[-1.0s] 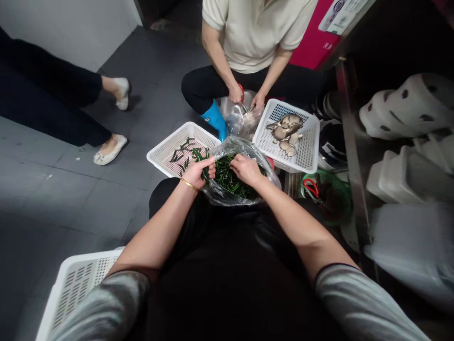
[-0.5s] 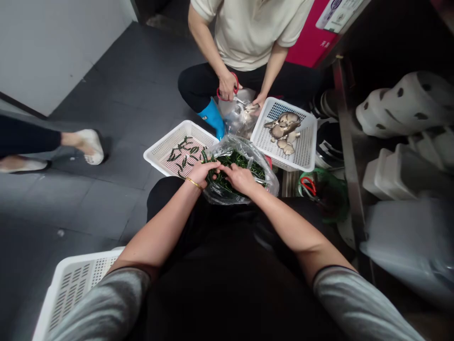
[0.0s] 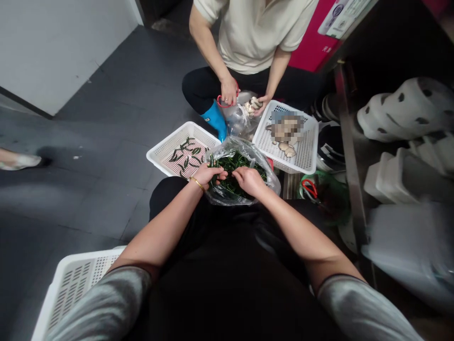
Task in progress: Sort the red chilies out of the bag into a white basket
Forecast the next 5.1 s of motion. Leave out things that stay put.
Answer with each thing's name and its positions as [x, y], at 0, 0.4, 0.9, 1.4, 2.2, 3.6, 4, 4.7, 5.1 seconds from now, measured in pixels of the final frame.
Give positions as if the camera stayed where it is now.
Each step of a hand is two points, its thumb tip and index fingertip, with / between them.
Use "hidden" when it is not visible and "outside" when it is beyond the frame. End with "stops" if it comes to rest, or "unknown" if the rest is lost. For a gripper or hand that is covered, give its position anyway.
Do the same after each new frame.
bunch of green chilies: [215, 173] [220, 174] [213, 171] [223, 166] [218, 168] [220, 171] [209, 164] [224, 165] [209, 169]
left hand: [228, 170]/[222, 169] [234, 181]/[230, 177] [228, 168]/[223, 166] [235, 178]/[231, 169] [225, 179]/[223, 172] [230, 172]/[230, 165] [218, 157]/[215, 158] [234, 177]/[230, 173] [222, 163]/[219, 165]
right hand: [230, 175]/[231, 179] [236, 169]/[238, 181] [234, 169]/[243, 169] [237, 170]/[240, 177] [234, 174]/[233, 182] [227, 184]/[232, 188] [231, 181]/[231, 179] [232, 165]/[231, 167] [229, 180]/[231, 175]

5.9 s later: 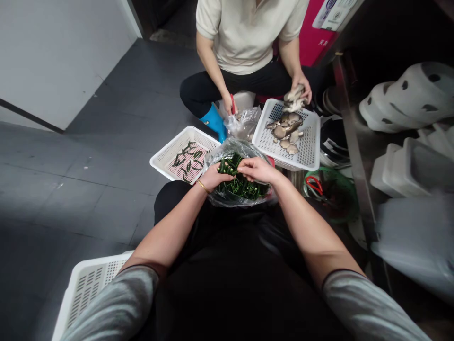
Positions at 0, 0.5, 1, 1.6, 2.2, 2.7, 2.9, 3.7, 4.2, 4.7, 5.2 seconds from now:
bunch of green chilies: [226, 168] [215, 165] [186, 151] stops
bunch of green chilies: hidden hidden hidden [227, 174] [216, 165] [227, 172] [225, 174] [215, 170] [218, 176] [220, 176] [205, 170]
left hand: [236, 180]/[233, 172] [227, 170]/[222, 165] unknown
right hand: [237, 170]/[242, 173] [237, 165]/[239, 166] [230, 173]/[233, 173] [235, 168]/[233, 168] [228, 174]/[225, 172] [233, 172]/[232, 167] [231, 175]/[231, 176] [224, 178]/[227, 181] [235, 174]/[231, 173] [229, 169]/[236, 179] [223, 182]/[230, 185]

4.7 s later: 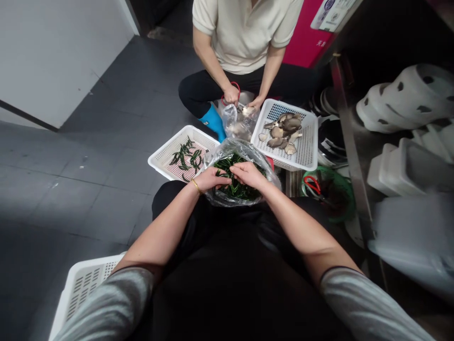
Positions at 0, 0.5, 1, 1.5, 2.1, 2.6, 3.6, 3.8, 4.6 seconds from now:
bunch of green chilies: [220, 175] [205, 169] [222, 173] [215, 173] [218, 171] [212, 175] [216, 173] stops
left hand: [234, 182]/[227, 185] [215, 164]/[216, 163] [234, 180]/[228, 178] [226, 174]/[224, 174] [230, 166]/[226, 168] [222, 166]/[221, 170] [232, 166]/[227, 170] [235, 172]/[226, 171] [235, 173]/[229, 173]
right hand: [228, 168]/[236, 179] [223, 181]/[229, 185] [230, 166]/[234, 172] [235, 191]/[232, 192] [227, 177]/[230, 182] [225, 193]/[228, 195] [228, 180]/[234, 187] [236, 182]/[238, 186] [232, 166]/[233, 168]

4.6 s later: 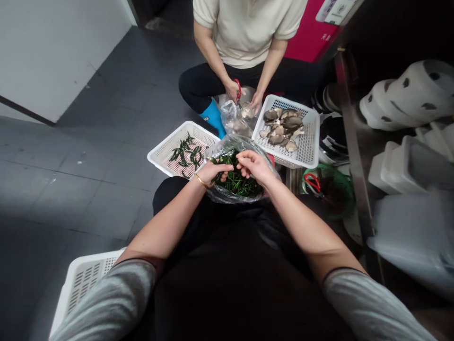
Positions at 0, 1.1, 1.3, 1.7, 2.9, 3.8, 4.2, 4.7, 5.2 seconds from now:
bunch of green chilies: [219, 170] [215, 170] [215, 170] [216, 168] [208, 164] [212, 166] [213, 165] [207, 165] [212, 166]
left hand: [236, 169]/[230, 169] [227, 165]/[225, 163] [229, 166]/[225, 164] [231, 163]/[229, 162] [222, 157]/[216, 159] [228, 164]/[223, 161] [225, 157]/[222, 161] [219, 156]/[217, 160] [228, 165]/[223, 164]
right hand: [233, 163]/[234, 164] [231, 185]/[226, 182] [237, 173]/[234, 171] [229, 165]/[230, 167] [224, 176]/[225, 169] [227, 165]/[231, 168] [224, 172]/[228, 177] [229, 187]/[233, 185] [226, 162]/[226, 166]

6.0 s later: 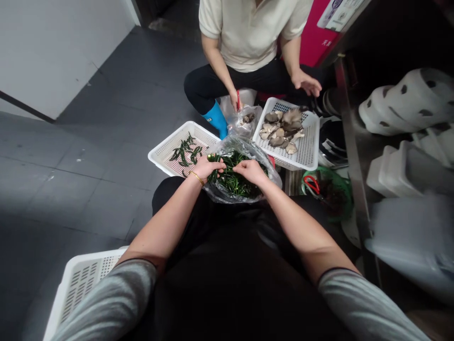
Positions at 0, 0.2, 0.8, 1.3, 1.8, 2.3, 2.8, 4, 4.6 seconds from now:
bunch of green chilies: [214, 167] [221, 165] [221, 166] [205, 157] [189, 149] stops
bunch of green chilies: hidden hidden hidden hidden hidden [233, 168] [231, 171] [222, 183] [215, 163]
right hand: [231, 170]/[234, 172] [231, 163]/[233, 168] [233, 160]/[237, 175] [238, 174]/[239, 171] [228, 185]/[224, 183] [244, 166]/[243, 164] [234, 162]/[240, 167] [229, 191]/[223, 184] [221, 185]/[226, 183]

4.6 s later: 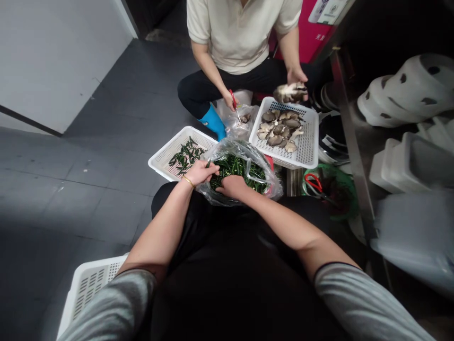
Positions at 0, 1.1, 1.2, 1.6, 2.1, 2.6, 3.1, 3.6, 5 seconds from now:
bunch of green chilies: [211, 168] [212, 163] [216, 166] [195, 162] [213, 169] [188, 166] [210, 165] [220, 172] [187, 161]
left hand: [221, 171]/[218, 178] [220, 161]/[219, 165] [225, 163]/[222, 169] [205, 154]/[203, 159] [225, 179]/[216, 178] [198, 155]/[193, 161] [223, 164]/[221, 168] [228, 172]/[228, 179] [191, 137]/[195, 144]
right hand: [219, 188]/[225, 186] [222, 164]/[226, 168] [223, 161]/[229, 166] [213, 174]/[215, 172] [219, 164]/[221, 170] [201, 173]/[204, 175] [230, 166]/[235, 170] [229, 167]/[230, 171] [231, 158]/[230, 156]

